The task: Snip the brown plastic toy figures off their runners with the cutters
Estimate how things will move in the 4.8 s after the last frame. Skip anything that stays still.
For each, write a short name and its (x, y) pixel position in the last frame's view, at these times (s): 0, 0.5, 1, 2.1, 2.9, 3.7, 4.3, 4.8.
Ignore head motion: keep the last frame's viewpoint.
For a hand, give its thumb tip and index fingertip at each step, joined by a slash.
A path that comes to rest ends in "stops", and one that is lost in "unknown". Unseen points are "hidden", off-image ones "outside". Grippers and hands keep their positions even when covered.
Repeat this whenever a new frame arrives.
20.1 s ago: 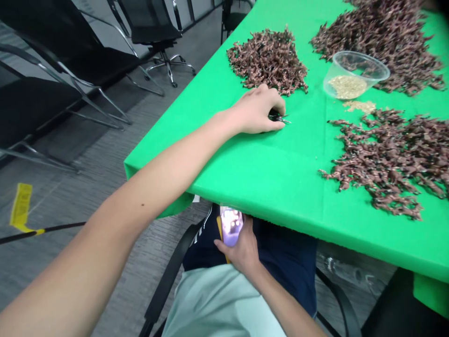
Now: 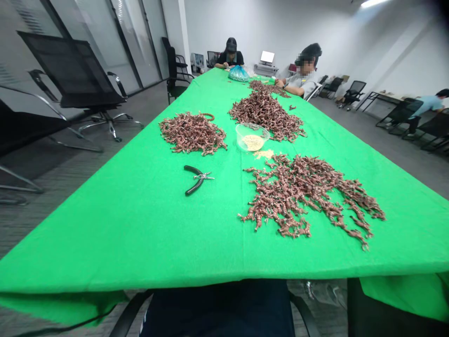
black-handled cutters: (199, 178) (199, 178) (199, 178) (176, 208) (192, 206) (246, 177) (245, 186) (241, 190)
brown plastic toy figure on runner: hidden hidden (249, 211) (120, 203) (195, 148) (206, 167) (215, 173) (216, 178)

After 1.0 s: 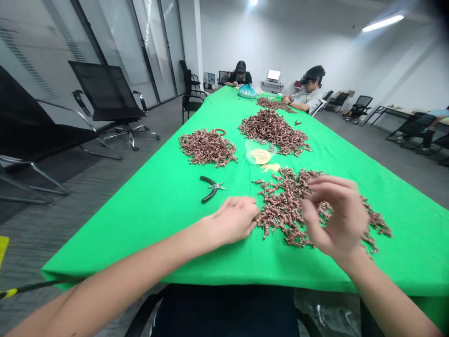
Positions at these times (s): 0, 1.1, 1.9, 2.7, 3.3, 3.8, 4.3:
black-handled cutters: (213, 187) (194, 213) (207, 212) (256, 188) (255, 195) (252, 199) (253, 200)
brown plastic toy figure on runner: (258, 218) (159, 205) (214, 162) (224, 179) (232, 184) (232, 188) (232, 190)
left hand: (256, 223)/(252, 223) (155, 215)/(156, 210) (221, 169)/(216, 161) (230, 188)/(224, 183) (238, 195)/(235, 186) (239, 205)/(234, 191) (239, 208)/(232, 196)
right hand: (304, 205)/(314, 189) (178, 220)/(197, 205) (212, 221)/(209, 202) (257, 191)/(252, 194) (253, 200)/(251, 194) (248, 204)/(250, 196) (249, 202)/(253, 194)

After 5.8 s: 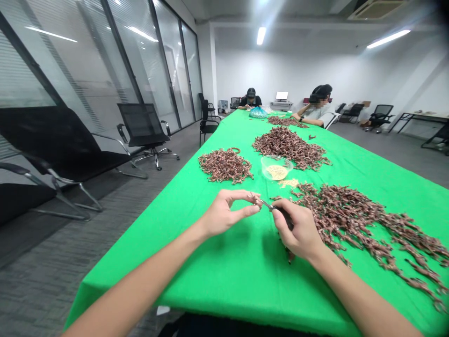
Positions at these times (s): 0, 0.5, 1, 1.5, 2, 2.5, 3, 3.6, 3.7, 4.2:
black-handled cutters: (280, 213) (274, 213) (275, 214) (275, 216) (275, 218) (273, 217) (272, 220) (279, 210) (283, 206) (283, 203)
brown plastic toy figure on runner: (258, 201) (253, 199) (256, 204) (258, 206) (256, 211) (253, 212) (251, 211) (248, 204) (248, 204) (233, 195)
left hand: (260, 211)/(263, 207) (260, 210)/(258, 201) (261, 215)/(261, 206) (260, 216)/(260, 207) (256, 208)/(264, 214) (258, 219)/(260, 212) (261, 220)/(257, 208) (258, 213)/(254, 199) (257, 213)/(253, 198) (248, 201)/(245, 192)
right hand: (273, 213)/(272, 214) (271, 217)/(275, 207) (269, 217)/(275, 206) (269, 217)/(276, 210) (270, 218)/(276, 211) (269, 218)/(274, 211) (266, 220)/(271, 210) (275, 214)/(274, 206) (278, 209)/(276, 204) (278, 204)/(276, 203)

